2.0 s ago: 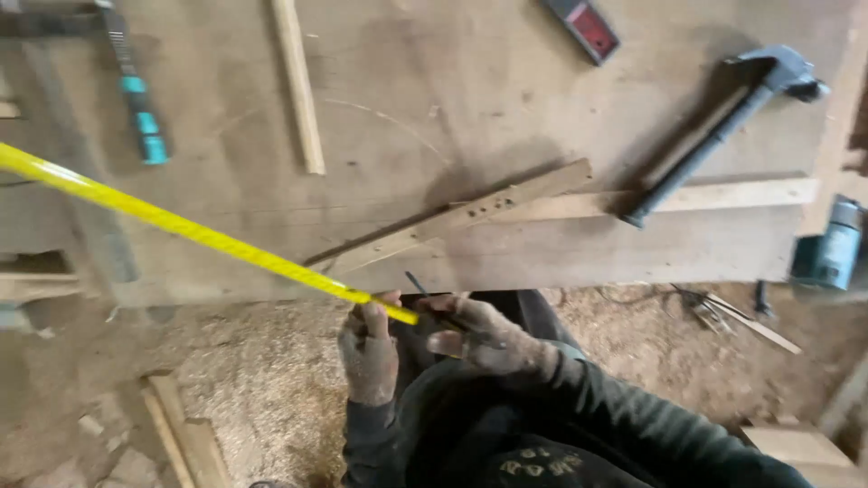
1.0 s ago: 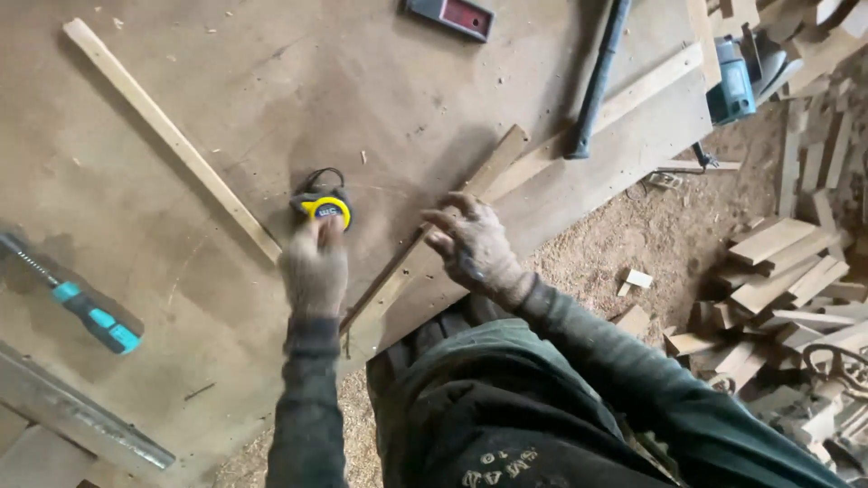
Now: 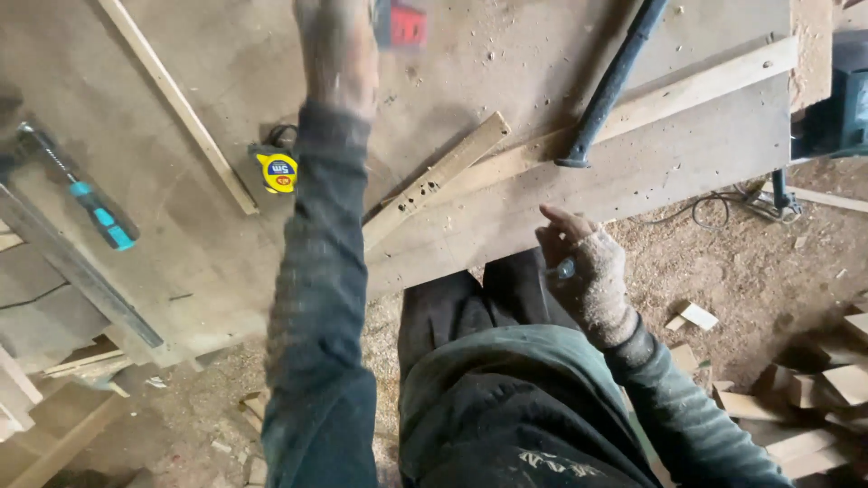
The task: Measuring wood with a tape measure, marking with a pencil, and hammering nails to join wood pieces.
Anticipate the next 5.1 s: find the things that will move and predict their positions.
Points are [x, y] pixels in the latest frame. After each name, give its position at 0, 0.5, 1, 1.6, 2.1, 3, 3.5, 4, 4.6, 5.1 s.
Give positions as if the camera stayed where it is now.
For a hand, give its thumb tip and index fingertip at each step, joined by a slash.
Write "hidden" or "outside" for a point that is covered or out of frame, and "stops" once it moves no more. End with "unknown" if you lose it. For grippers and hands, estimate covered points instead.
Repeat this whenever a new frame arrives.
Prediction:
metal try square with red handle: [392, 95] [354, 189] [369, 140] [363, 136] [363, 136] [365, 135] [366, 137] [363, 133] [368, 137] [373, 136]
dark marking pencil: [564, 270] [464, 252] [446, 211] [452, 204] [451, 203] [488, 233] [475, 242] [447, 218] [467, 235] [457, 218]
right hand: [538, 237]/[537, 211] [423, 258]/[427, 260] [417, 220]/[423, 231] [419, 215]/[420, 222] [416, 214]/[418, 221] [460, 212]/[448, 226] [434, 211]/[431, 198] [417, 195]/[408, 184] [434, 208]/[424, 196] [433, 205]/[419, 191]

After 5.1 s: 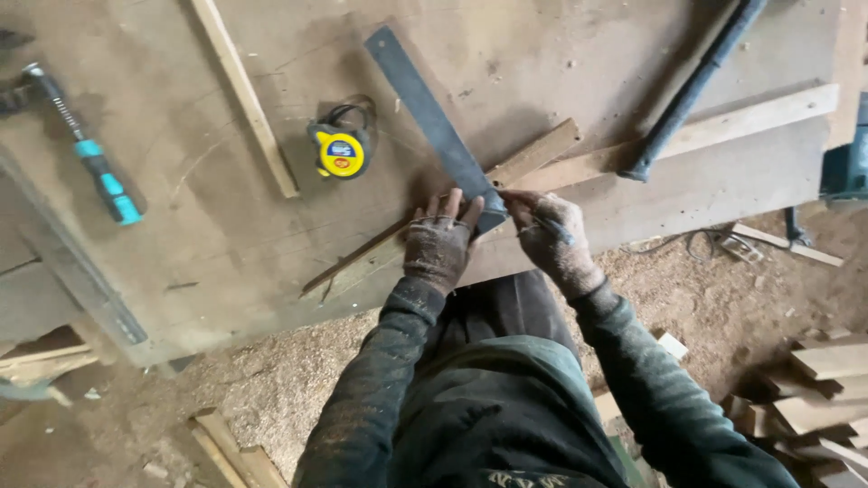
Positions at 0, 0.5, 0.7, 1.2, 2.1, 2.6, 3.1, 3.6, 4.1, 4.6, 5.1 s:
metal try square with red handle: [442, 133] [447, 144] [406, 154] [191, 201] [203, 200] stops
dark marking pencil: [542, 220] [595, 239] [554, 190] [337, 244] [350, 248] stops
thin steel nail: [182, 285] [182, 285] [182, 285] [182, 285] [221, 338] [261, 391] [336, 448] [386, 483] outside hidden hidden
left hand: [481, 237]/[484, 201] [472, 229]/[469, 218] [455, 256]/[436, 231] [273, 273]/[251, 255] [172, 311]/[171, 306] [234, 409]/[239, 402] outside/[303, 487] outside outside outside [405, 340]/[402, 337]
right hand: [514, 205]/[502, 190] [576, 231]/[565, 237] [556, 218]/[544, 187] [364, 249]/[358, 235] [284, 335]/[282, 319] [253, 417]/[257, 422] outside/[354, 483] outside outside outside [514, 429]/[503, 407]

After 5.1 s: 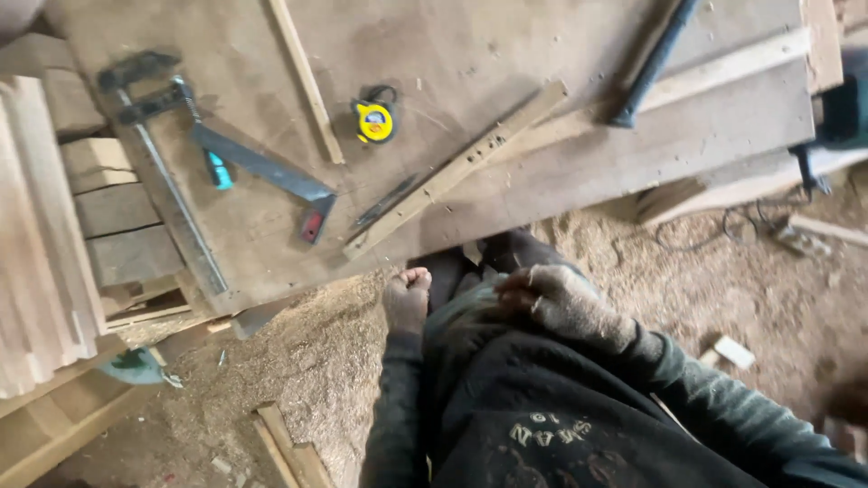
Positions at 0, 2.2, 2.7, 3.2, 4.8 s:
left hand: [427, 274]/[425, 273] [479, 164]/[471, 159] [491, 176]/[488, 175] [474, 187]/[477, 179] [831, 371]/[816, 364]

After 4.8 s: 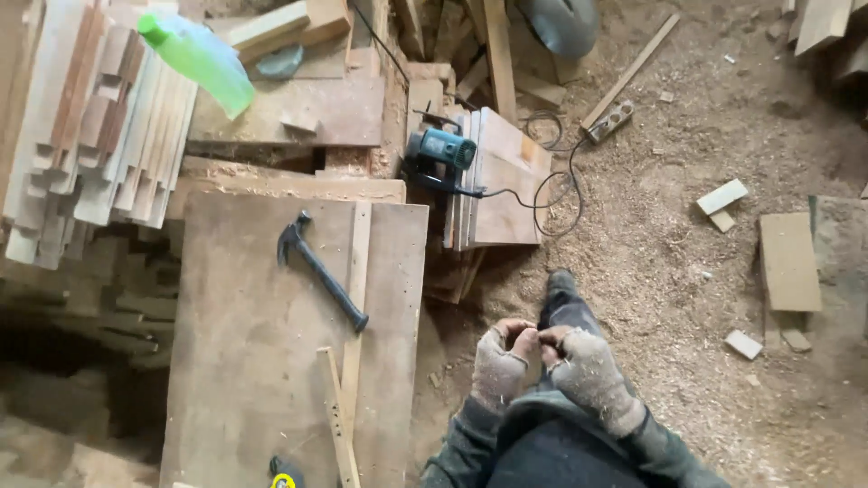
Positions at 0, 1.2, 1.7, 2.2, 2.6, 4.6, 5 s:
thin steel nail: hidden [236, 211] [233, 214] [264, 186] [336, 148] hidden hidden
blue-green sharpening stone: [279, 62] hidden [187, 69] [170, 55] outside hidden hidden
left hand: [530, 330]/[533, 328] [238, 222]/[236, 218] [236, 225]/[234, 220] [266, 196]/[272, 194] [327, 166]/[339, 155] unknown

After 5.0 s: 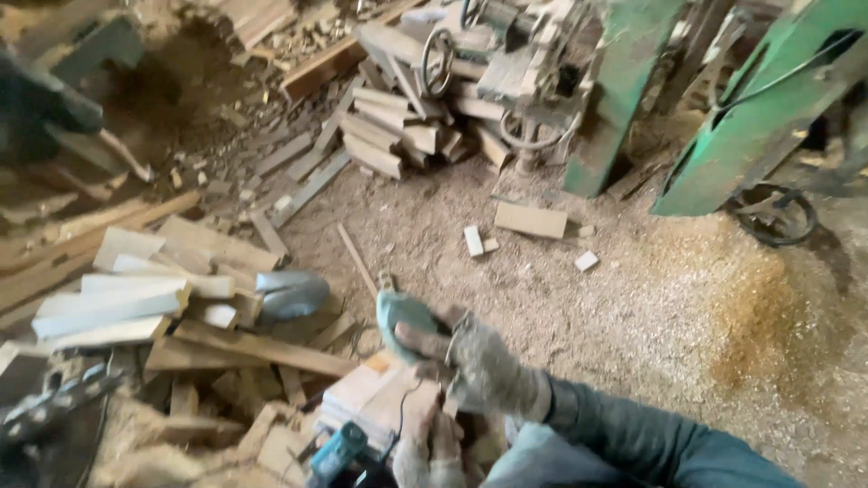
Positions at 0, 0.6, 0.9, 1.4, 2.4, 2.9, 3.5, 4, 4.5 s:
thin steel nail: hidden hidden [448, 410] [470, 414] [470, 426] [471, 428] [473, 444] hidden hidden
blue-green sharpening stone: [407, 325] [438, 379] [448, 334] [444, 334] [470, 360] [468, 352] [467, 355] [463, 398] [503, 431]
left hand: [442, 411]/[437, 390] [445, 426]/[444, 406] [451, 431]/[450, 404] [469, 432]/[475, 413] [471, 441]/[471, 429] [479, 447]/[477, 434] [473, 456]/[481, 446] [489, 460]/[488, 446] [476, 457]/[486, 446]
right hand: [408, 334]/[411, 312] [456, 434]/[440, 383] [467, 390]/[451, 337] [463, 384]/[448, 333] [491, 418]/[472, 369] [488, 405]/[469, 358] [491, 407]/[470, 356] [487, 445]/[465, 401] [540, 429]/[511, 396]

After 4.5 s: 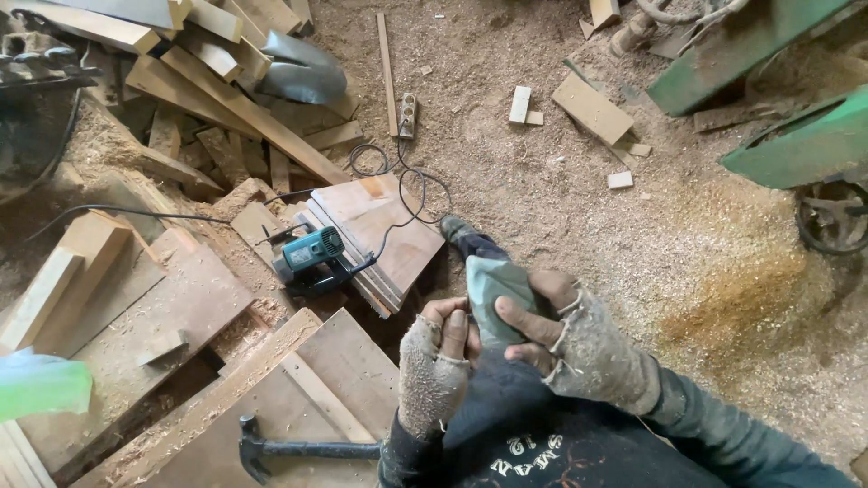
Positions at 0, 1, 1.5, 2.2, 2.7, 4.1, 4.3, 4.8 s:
blue-green sharpening stone: [499, 301] [497, 306] [478, 289] [470, 251] [497, 196] [466, 270] [461, 274] [502, 195]
left hand: [461, 313]/[473, 307] [468, 316]/[470, 300] [461, 316]/[470, 300] [462, 318]/[467, 299] [462, 313]/[455, 284] [449, 310]/[451, 302] [442, 311]/[445, 295] [445, 308]/[449, 286]
right hand: [540, 315]/[525, 273] [518, 361]/[500, 310] [489, 344]/[479, 289] [483, 312]/[476, 270] [490, 268]/[497, 199] [477, 303]/[468, 258] [467, 295]/[480, 272] [500, 260]/[508, 195]

